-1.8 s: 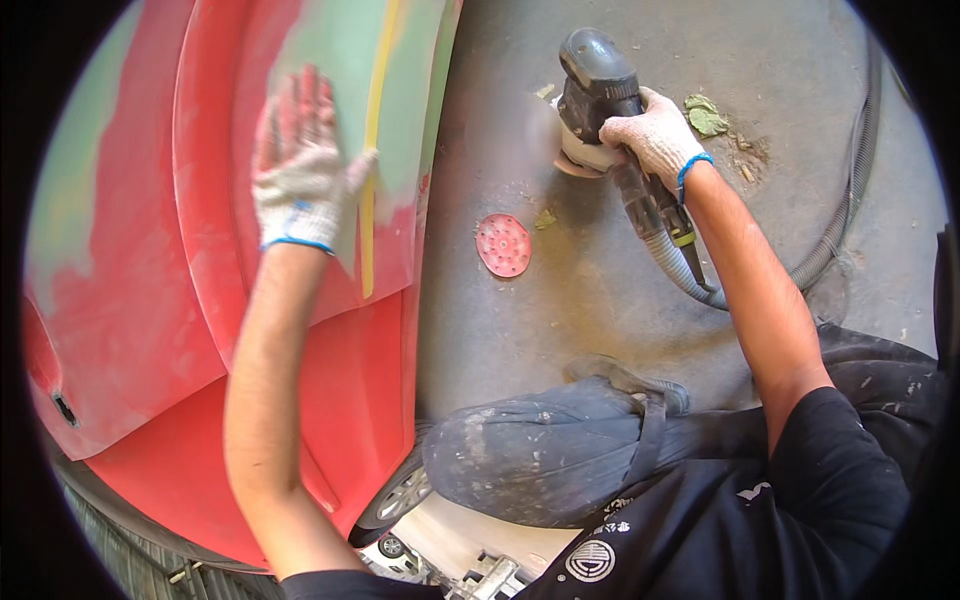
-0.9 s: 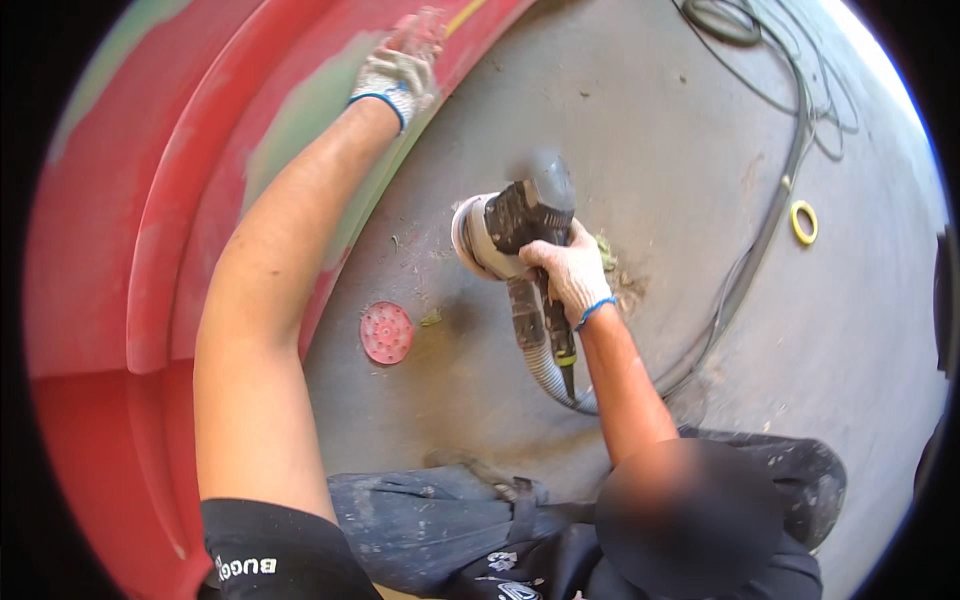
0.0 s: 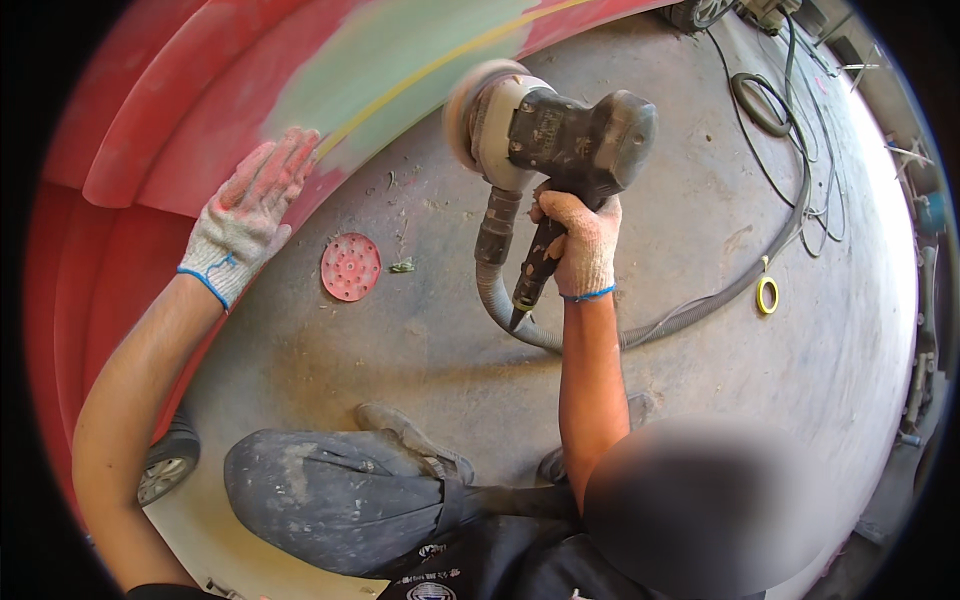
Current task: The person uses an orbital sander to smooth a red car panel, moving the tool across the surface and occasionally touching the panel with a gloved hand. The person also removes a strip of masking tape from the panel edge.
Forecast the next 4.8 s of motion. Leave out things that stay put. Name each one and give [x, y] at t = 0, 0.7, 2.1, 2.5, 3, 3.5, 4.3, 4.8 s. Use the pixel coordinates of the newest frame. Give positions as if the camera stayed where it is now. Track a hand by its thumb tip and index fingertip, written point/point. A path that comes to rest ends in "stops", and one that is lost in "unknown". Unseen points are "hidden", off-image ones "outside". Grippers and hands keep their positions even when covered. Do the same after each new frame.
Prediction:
black orbital sander with hose: [550, 139] [607, 148] [488, 120] [557, 83] [522, 98] [433, 159] [432, 144] [535, 95]
left hand: [290, 210]/[309, 143] [497, 65]/[514, 16] [330, 302]/[319, 282] [283, 268]/[273, 271] [274, 248]/[268, 271] [267, 256]/[262, 264] [271, 251]/[266, 274] [273, 253]/[265, 282]
right hand: [545, 195]/[555, 175] [598, 197]/[607, 180] [481, 183]/[501, 135] [535, 143]/[534, 136] [509, 159]/[518, 130] [450, 208]/[454, 166] [429, 202]/[466, 146] [527, 143]/[527, 135]

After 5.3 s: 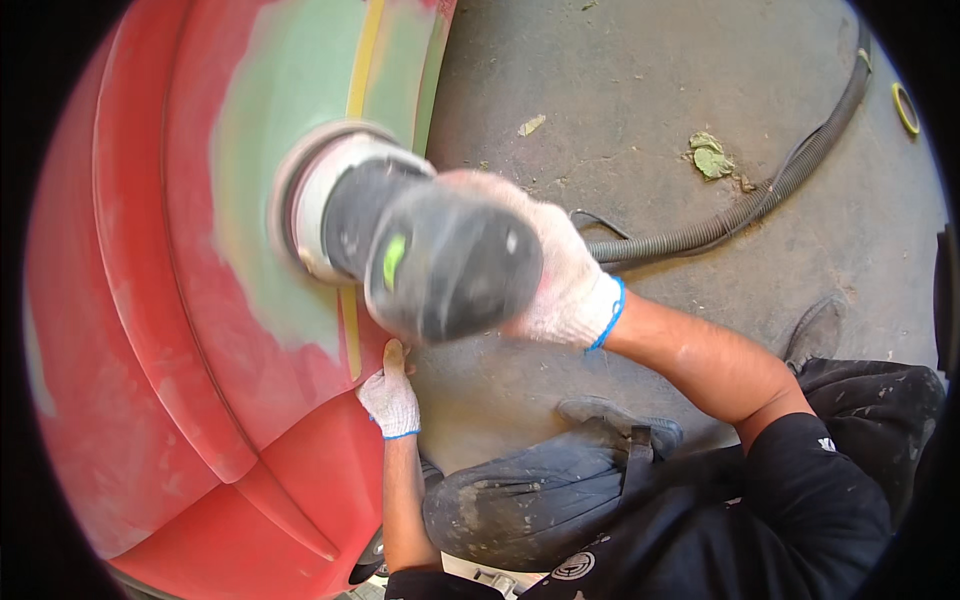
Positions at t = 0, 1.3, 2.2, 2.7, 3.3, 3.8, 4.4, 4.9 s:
black orbital sander with hose: [405, 232] [470, 1] [510, 49] [443, 128] [424, 134] [421, 103] [457, 71] [543, 65]
left hand: [387, 343]/[404, 354] [434, 344]/[401, 322] [379, 266]/[334, 203] [391, 277]/[350, 220] [416, 301]/[401, 251] [431, 299]/[423, 243] [416, 276]/[401, 219] [401, 123]/[370, 46]
right hand: [452, 294]/[445, 187] [487, 7]/outside [545, 112]/[559, 122] [488, 189]/[486, 140] [474, 188]/[465, 124] [469, 151]/[471, 122] [494, 124]/[503, 101] [573, 115]/[578, 101]

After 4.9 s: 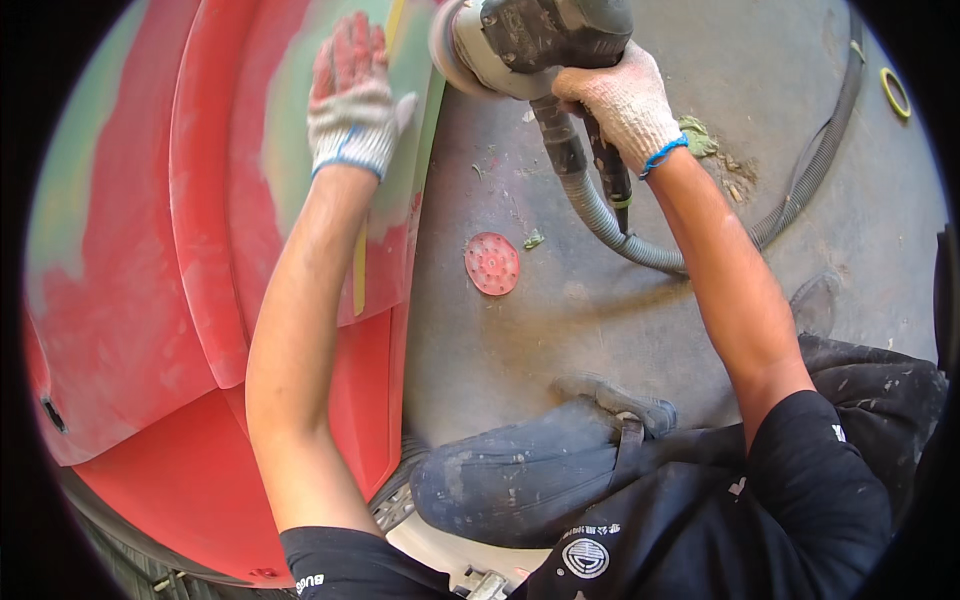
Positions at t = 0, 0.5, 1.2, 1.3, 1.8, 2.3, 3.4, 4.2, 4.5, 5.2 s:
black orbital sander with hose: [533, 39] [543, 20] [485, 44] [459, 74] outside [468, 7] [493, 23] [423, 78] [407, 80] [450, 13]
left hand: [401, 95]/[372, 25] [396, 156]/[357, 87] [386, 224]/[358, 152] [383, 262]/[356, 201] [391, 254]/[372, 193] [371, 272]/[331, 202] [385, 233]/[353, 169] [404, 334]/[375, 280] [418, 318]/[397, 262] [433, 316]/[425, 257]
right hand: [561, 84]/[567, 72] [568, 64]/[581, 65] [523, 103]/[522, 85] [498, 132]/[495, 101] [518, 20]/[522, 22] [508, 60]/[498, 36] [528, 80]/[530, 77] [465, 130]/[460, 80] [453, 134]/[446, 81] [485, 69]/[482, 50]

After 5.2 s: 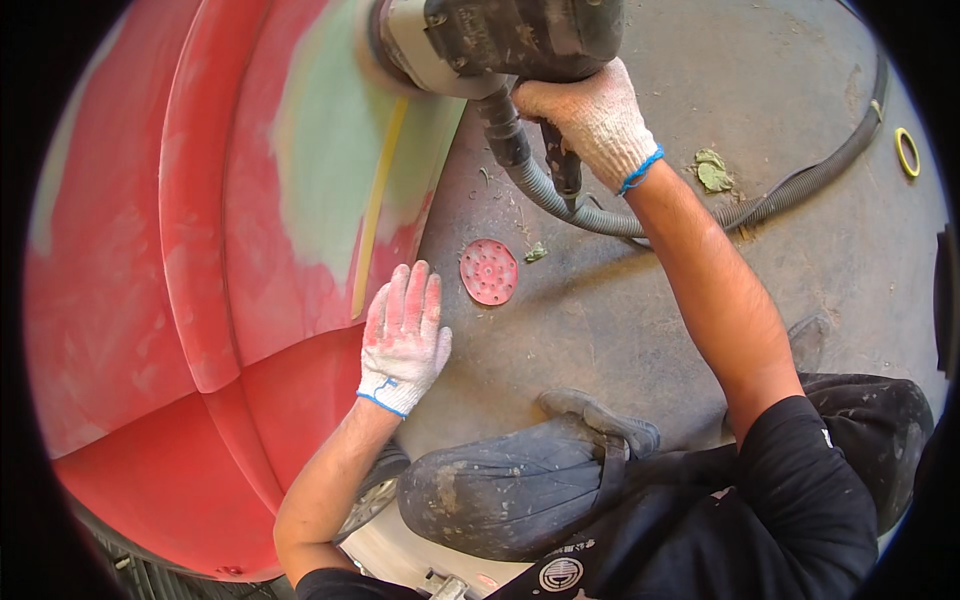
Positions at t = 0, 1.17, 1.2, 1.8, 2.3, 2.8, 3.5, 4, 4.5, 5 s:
black orbital sander with hose: [495, 39] [555, 44] [563, 51] [528, 89] [433, 211] [440, 130] [439, 148] [450, 103] [447, 100] [416, 120]
left hand: [434, 334]/[435, 276] [427, 111]/[410, 37] [436, 98]/[421, 25] [385, 337]/[361, 289] [474, 297]/[440, 260] [480, 295]/[436, 250] stops
right hand: [522, 100]/[519, 80] [573, 86]/[578, 75] [577, 96]/[580, 80] [551, 125]/[560, 120] [461, 276]/[464, 183] [458, 201]/[468, 141] [465, 222]/[474, 151] [474, 177]/[480, 118] [468, 172]/[470, 110] [447, 197]/[444, 126]

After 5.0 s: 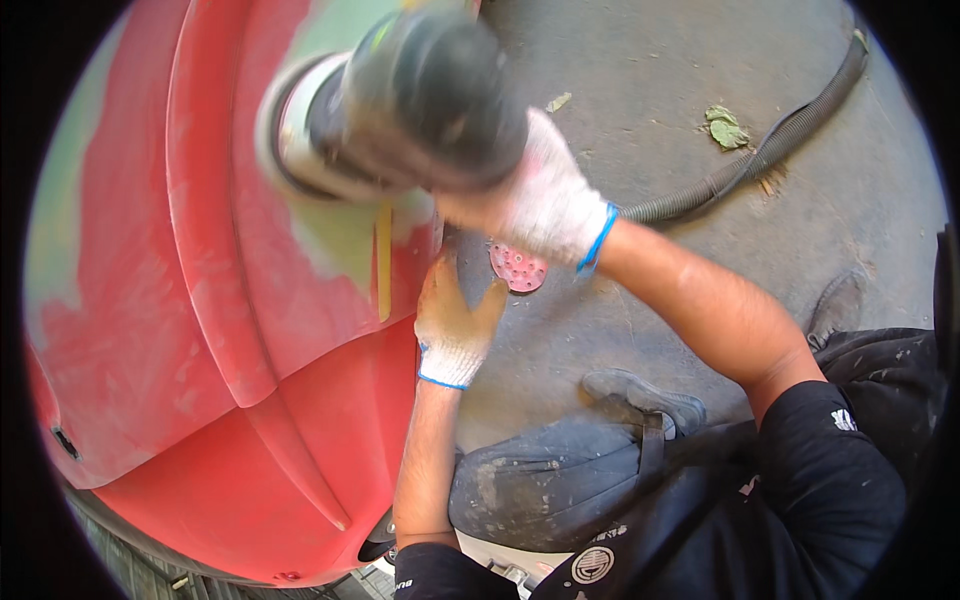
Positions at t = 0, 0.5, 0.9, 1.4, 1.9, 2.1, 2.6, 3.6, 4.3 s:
black orbital sander with hose: [393, 115] [396, 121] [407, 118] [416, 64] [413, 68] [422, 125] [420, 90] [513, 19] [483, 78]
left hand: [495, 284]/[448, 244] [502, 282]/[454, 244] [500, 278]/[458, 238] [496, 280]/[452, 240] [496, 284]/[448, 246] [497, 282]/[449, 243] [495, 282]/[446, 243] [380, 115]/[327, 40] [425, 230]/[359, 163]
right hand: [440, 189]/[425, 116] [442, 190]/[433, 114] [457, 193]/[449, 108] [458, 139]/[449, 80] [464, 146]/[453, 80] [464, 198]/[458, 118] [467, 165]/[456, 101] [550, 79]/[557, 80] [519, 147]/[522, 132]

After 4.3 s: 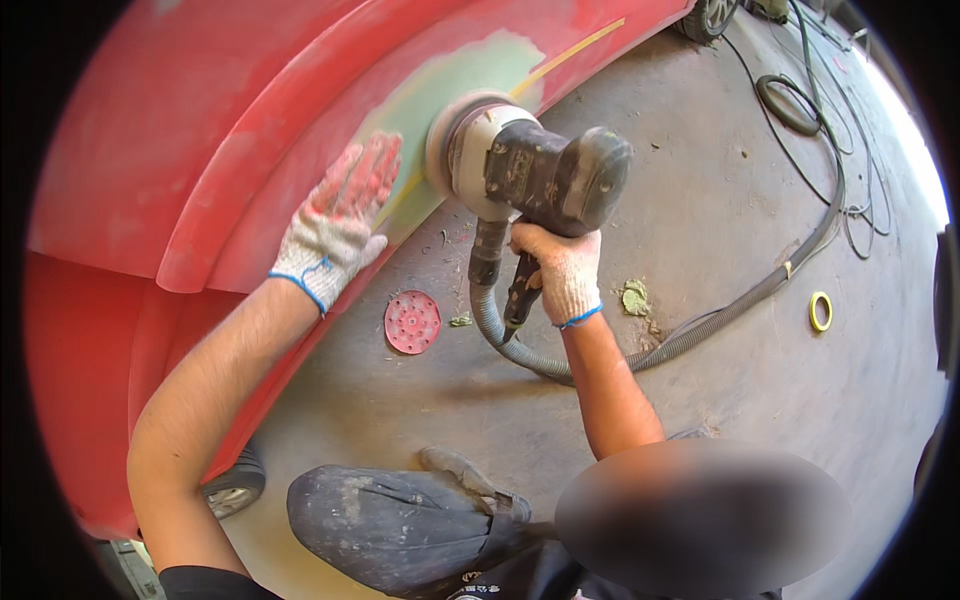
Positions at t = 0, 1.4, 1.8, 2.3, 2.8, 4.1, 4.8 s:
black orbital sander with hose: [530, 168] [499, 190] [454, 214] [474, 178] [490, 166] [497, 134] [432, 201]
left hand: [386, 241]/[388, 153] [443, 328]/[418, 277] [435, 323]/[419, 273] [441, 320]/[417, 260] [434, 325]/[412, 267] [435, 328]/[409, 275] [434, 331]/[436, 294]
right hand: [518, 227]/[523, 219] [473, 257]/[495, 213] [450, 271]/[452, 230] [477, 245]/[491, 203] [481, 230]/[501, 192] [490, 206]/[510, 164] [429, 269]/[472, 196]

